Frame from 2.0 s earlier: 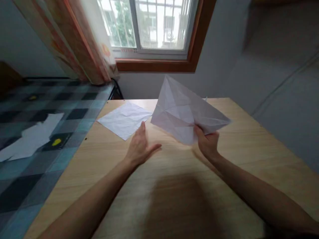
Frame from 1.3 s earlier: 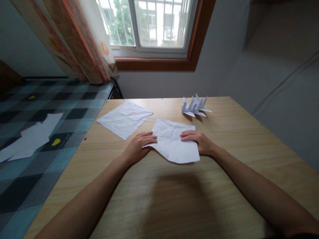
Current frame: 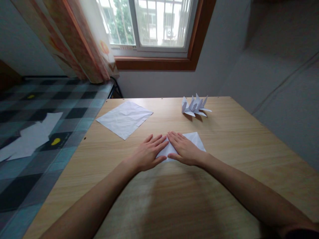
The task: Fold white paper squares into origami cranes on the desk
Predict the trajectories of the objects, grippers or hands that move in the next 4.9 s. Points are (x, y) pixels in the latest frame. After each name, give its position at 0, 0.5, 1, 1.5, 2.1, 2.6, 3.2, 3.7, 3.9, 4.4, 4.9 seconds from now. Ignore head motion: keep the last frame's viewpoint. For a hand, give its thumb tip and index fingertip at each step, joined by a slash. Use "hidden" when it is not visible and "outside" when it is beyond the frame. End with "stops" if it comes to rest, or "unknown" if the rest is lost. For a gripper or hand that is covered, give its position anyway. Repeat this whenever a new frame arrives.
white origami paper square: (175, 147) (173, 147) (173, 146) (166, 146) (165, 153) (167, 148) (166, 146) (164, 146) (164, 146) stops
left hand: (166, 158)/(170, 143) (164, 163)/(164, 139) (156, 143)/(158, 133) (165, 153)/(158, 134) (163, 155)/(158, 132) (161, 151)/(160, 136) (163, 158)/(158, 132) (163, 158)/(161, 135) (162, 154)/(158, 133) (162, 157)/(158, 132) (163, 159)/(159, 133)
right hand: (166, 157)/(166, 137) (182, 148)/(178, 132) (178, 147)/(176, 144) (169, 164)/(166, 145) (167, 162)/(165, 159) (174, 148)/(172, 141) (175, 146)/(173, 135) (167, 163)/(165, 144) (167, 168)/(168, 151) (176, 141)/(178, 131) (174, 146)/(173, 134)

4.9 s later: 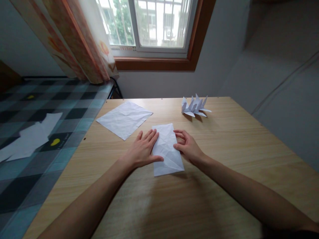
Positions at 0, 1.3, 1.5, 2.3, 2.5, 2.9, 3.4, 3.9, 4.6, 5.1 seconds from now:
white origami paper square: (166, 148) (165, 142) (165, 142) (175, 140) (173, 140) (167, 138) (168, 144) (169, 140) (168, 138) (168, 145)
left hand: (163, 159)/(159, 134) (161, 145)/(160, 129) (162, 145)/(158, 127) (167, 157)/(171, 139) (155, 143)/(157, 128) (152, 141)/(158, 127) (161, 149)/(160, 137) (164, 162)/(164, 142) (153, 143)/(150, 126) (151, 139)/(156, 137)
right hand: (174, 146)/(173, 134) (174, 142)/(175, 130) (175, 141)/(175, 129) (179, 134)/(182, 129) (181, 133)/(180, 132) (182, 136)/(183, 127) (174, 147)/(173, 136) (173, 152)/(177, 143) (182, 140)/(177, 144) (189, 141)/(179, 135)

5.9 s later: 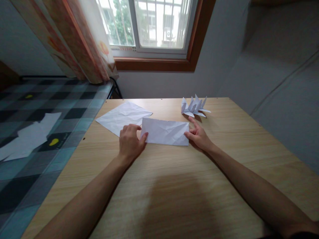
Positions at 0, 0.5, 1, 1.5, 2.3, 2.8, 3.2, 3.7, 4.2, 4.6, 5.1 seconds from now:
white origami paper square: (165, 132) (164, 134) (164, 135) (159, 136) (158, 137) (156, 137) (164, 134) (164, 139) (162, 141) (162, 149) (161, 147)
left hand: (145, 132)/(141, 131) (166, 161)/(169, 142) (165, 156)/(164, 139) (162, 151)/(161, 151) (161, 150)/(167, 145) (163, 151)/(164, 148) (158, 143)/(162, 143) (155, 135)/(148, 128) (154, 135)/(153, 131) (156, 144)/(158, 139) (160, 153)/(158, 136)
right hand: (184, 133)/(186, 119) (171, 156)/(169, 138) (178, 154)/(176, 155) (168, 155)/(164, 148) (176, 150)/(172, 150) (177, 151)/(176, 154) (173, 148)/(183, 125) (174, 161)/(184, 133) (172, 154)/(163, 146) (171, 163)/(169, 157) (175, 156)/(170, 153)

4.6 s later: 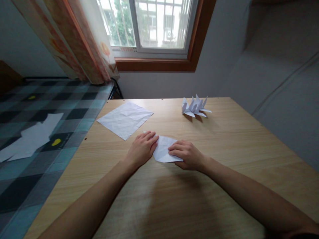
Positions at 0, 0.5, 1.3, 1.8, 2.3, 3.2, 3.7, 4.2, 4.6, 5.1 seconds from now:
white origami paper square: (163, 149) (162, 147) (162, 146) (162, 146) (170, 139) (173, 143) (169, 146) (168, 146) (175, 144) (168, 145)
left hand: (157, 144)/(159, 139) (161, 153)/(159, 136) (162, 155)/(168, 143) (164, 166)/(168, 143) (161, 144)/(165, 145) (158, 135)/(156, 133) (176, 160)/(169, 132) (174, 157)/(168, 131) (179, 167)/(174, 135) (160, 145)/(165, 132)
right hand: (172, 163)/(170, 157) (176, 156)/(171, 153) (177, 154)/(167, 148) (183, 150)/(183, 152) (181, 136)/(182, 126) (177, 139)/(183, 147) (169, 151)/(171, 147) (170, 149)/(172, 139) (171, 148)/(175, 132) (180, 140)/(172, 132)

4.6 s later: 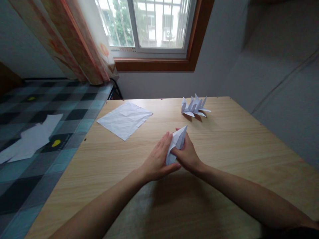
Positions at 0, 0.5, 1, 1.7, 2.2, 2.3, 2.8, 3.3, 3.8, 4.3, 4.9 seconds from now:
white origami paper square: (175, 144) (167, 145) (166, 145) (170, 147) (170, 145) (171, 145) (177, 147) (173, 145) (172, 146) (169, 139) (166, 139)
left hand: (179, 167)/(173, 135) (159, 145)/(165, 132) (159, 147)/(163, 145) (167, 159)/(167, 149) (167, 157)/(161, 150) (168, 157)/(160, 153) (169, 158)/(170, 157) (169, 157)/(173, 143) (168, 157)/(170, 145) (165, 155)/(162, 141) (163, 151)/(162, 148)
right hand: (170, 148)/(175, 132) (180, 140)/(172, 132) (170, 154)/(168, 148) (169, 160)/(169, 136) (179, 141)/(175, 132) (181, 137)/(178, 129) (182, 133)/(181, 123) (167, 162)/(165, 139) (175, 153)/(173, 134) (184, 136)/(180, 127) (173, 152)/(176, 149)

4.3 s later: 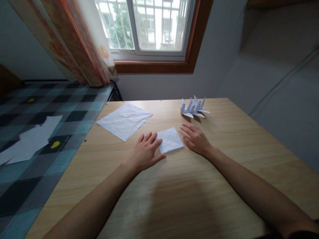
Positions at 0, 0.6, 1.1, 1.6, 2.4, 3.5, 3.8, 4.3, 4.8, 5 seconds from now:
left hand: (165, 156)/(162, 142) (162, 152)/(162, 149) (161, 146)/(159, 147) (160, 150)/(163, 151) (162, 154)/(165, 144) (166, 159)/(167, 145) (166, 158)/(166, 143) (166, 160)/(166, 143) (161, 151)/(164, 134) (163, 154)/(167, 140)
right hand: (184, 137)/(179, 128) (173, 152)/(175, 150) (172, 149)/(173, 152) (172, 148)/(170, 150) (181, 141)/(173, 139) (173, 142)/(174, 140) (168, 158)/(166, 160) (179, 145)/(174, 148) (173, 152)/(178, 154) (172, 158)/(177, 155)

